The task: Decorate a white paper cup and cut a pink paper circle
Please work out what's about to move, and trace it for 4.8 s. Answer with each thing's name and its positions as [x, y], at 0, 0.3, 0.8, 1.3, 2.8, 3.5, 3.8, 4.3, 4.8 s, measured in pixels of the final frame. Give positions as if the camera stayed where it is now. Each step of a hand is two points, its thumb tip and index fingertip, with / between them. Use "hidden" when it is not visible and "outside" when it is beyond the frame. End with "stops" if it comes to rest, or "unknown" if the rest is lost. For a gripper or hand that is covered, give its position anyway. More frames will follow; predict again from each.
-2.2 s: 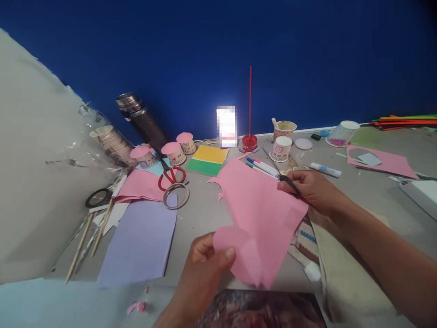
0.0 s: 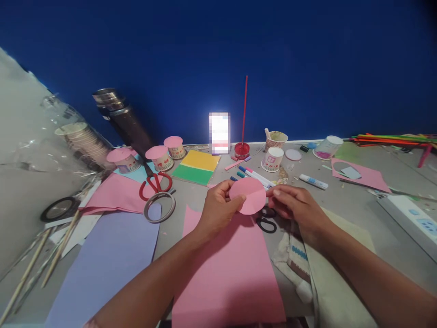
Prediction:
pink paper circle: [248, 196] [250, 201] [253, 207] [253, 203] [250, 204] [254, 216] [256, 217] [257, 219] [258, 222]
left hand: [247, 198]/[243, 193] [254, 202]/[245, 199] [258, 203]/[249, 212] [261, 211]/[246, 208] [263, 205]/[255, 213] [263, 204]/[261, 205] [265, 203]/[261, 210] [266, 207]/[263, 211] [264, 209]/[261, 217]
right hand: [268, 191]/[263, 199] [261, 199]/[268, 204] [263, 201]/[273, 208] [261, 205]/[269, 206] [258, 211]/[267, 217] [258, 207]/[267, 216] [259, 207]/[267, 215] [260, 211]/[266, 218] [261, 209]/[263, 216]

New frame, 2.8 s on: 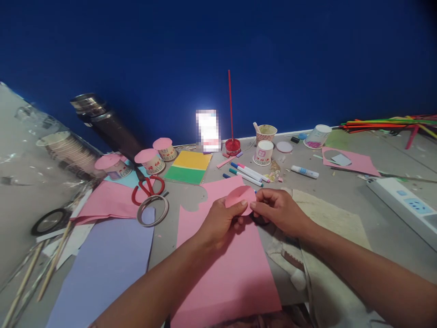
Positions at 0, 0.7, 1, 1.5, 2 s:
pink paper circle: [241, 200] [246, 212] [248, 212] [249, 214] [250, 217]
left hand: [252, 200]/[247, 208] [253, 199]/[252, 200] [254, 198]/[252, 205] [255, 201]/[255, 206] [254, 204]/[253, 211]

